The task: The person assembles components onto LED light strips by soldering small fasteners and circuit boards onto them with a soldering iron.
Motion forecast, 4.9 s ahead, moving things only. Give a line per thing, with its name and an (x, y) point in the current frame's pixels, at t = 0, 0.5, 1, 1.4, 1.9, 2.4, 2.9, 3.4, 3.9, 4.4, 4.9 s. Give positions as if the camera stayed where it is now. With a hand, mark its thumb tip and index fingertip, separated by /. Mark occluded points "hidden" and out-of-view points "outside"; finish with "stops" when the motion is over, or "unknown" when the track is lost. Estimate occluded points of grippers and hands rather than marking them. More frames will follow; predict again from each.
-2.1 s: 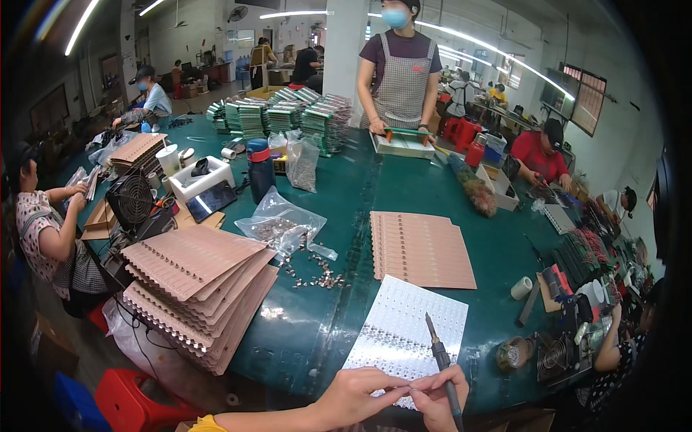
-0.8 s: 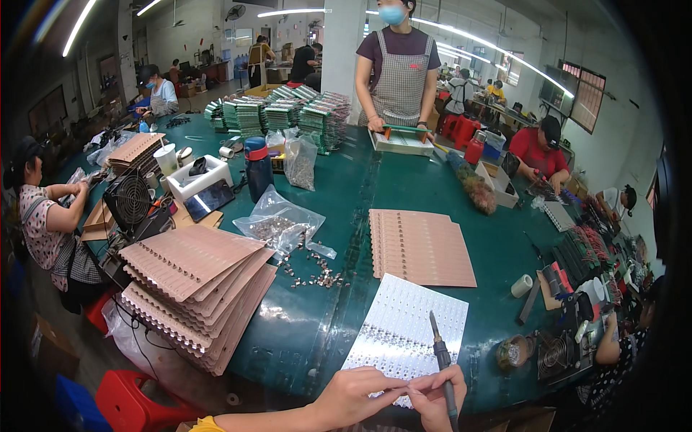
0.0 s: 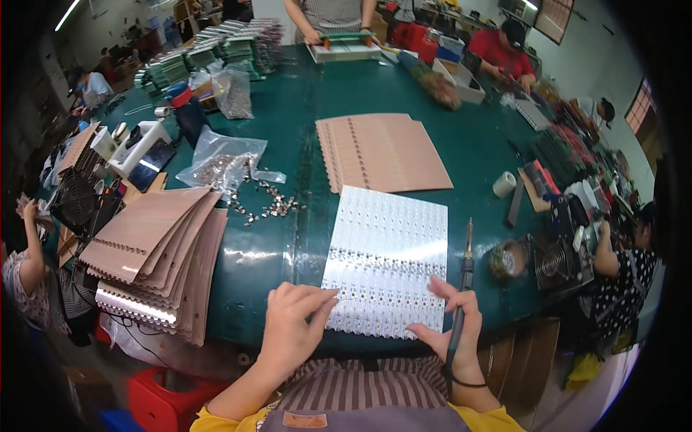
soldering iron: (465, 289) (454, 320) (454, 319) (453, 309) (458, 300) (479, 321) (401, 331) (372, 329) (378, 333) (399, 309) (480, 316)
thin solder wire: (338, 294) hidden hidden hidden hidden hidden (359, 361) (315, 306) hidden hidden hidden
left hand: (331, 305)/(336, 291) (317, 321)/(312, 316) (325, 317)/(316, 313) (319, 320)/(313, 317) (319, 322)/(313, 319) (308, 324)/(310, 322) (346, 366)/(347, 362) (308, 311)/(306, 305) (315, 301)/(314, 296) (319, 296)/(315, 291) (289, 273)/(285, 270)
right hand: (409, 324)/(449, 306) (417, 350)/(447, 328) (423, 340)/(446, 324) (422, 337)/(444, 322) (422, 336)/(444, 322) (434, 339)/(465, 333) (367, 364)/(387, 361) (371, 368)/(374, 330) (377, 341)/(382, 331) (405, 317)/(410, 309) (481, 302)/(485, 300)

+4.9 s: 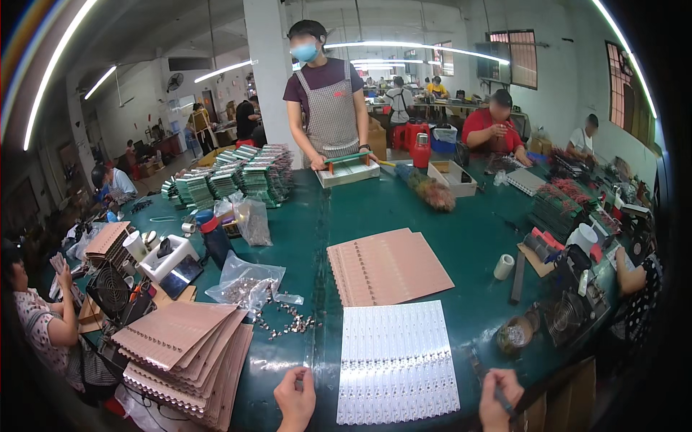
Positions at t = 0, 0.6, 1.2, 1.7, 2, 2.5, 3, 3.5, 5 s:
soldering iron: (492, 387) (548, 333) (544, 328) (542, 345) (524, 363) (535, 351) (475, 368) (470, 371) (482, 361)
thin solder wire: hidden hidden hidden hidden (302, 297) (322, 318) (431, 389) (433, 403) (432, 393)
left hand: (311, 374)/(308, 372) (296, 363)/(295, 364) (307, 361)/(306, 362) (308, 363)/(309, 364) (285, 302)/(287, 302) (311, 322)/(306, 316) (417, 395)/(422, 388) (418, 403)/(422, 398) (415, 393)/(419, 386)
right hand: (491, 375)/(496, 372) (550, 324)/(546, 328) (537, 330)/(541, 326) (542, 339)/(538, 336) (530, 353)/(515, 355) (541, 358)/(527, 353) (429, 393)/(455, 385) (435, 402)/(460, 391) (437, 394)/(472, 384)

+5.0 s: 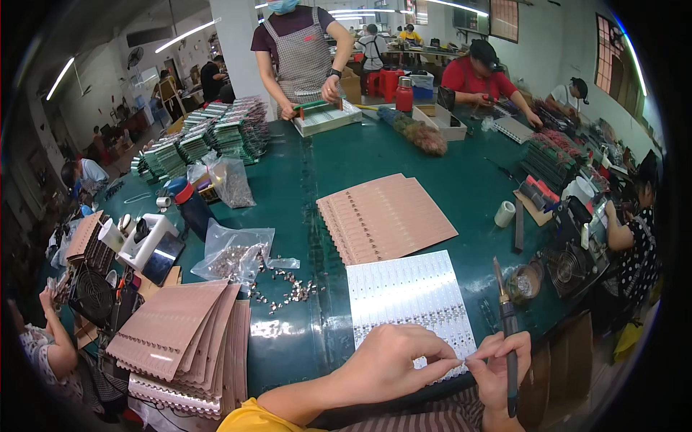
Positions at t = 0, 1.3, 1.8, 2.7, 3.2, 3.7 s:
soldering iron: (508, 322) (476, 349) (414, 394) (400, 390) (406, 389) (400, 389)
thin solder wire: (464, 362) (384, 336) (356, 374) (359, 369) stops
left hand: (448, 365)/(451, 357) (370, 349)/(372, 339) (340, 380)/(341, 377) (351, 375)/(350, 371) stops
right hand: (466, 360)/(500, 347) (499, 379)/(482, 340) (418, 396)/(420, 385) (406, 395)/(405, 385) (412, 394)/(411, 383) (408, 393)/(406, 383)

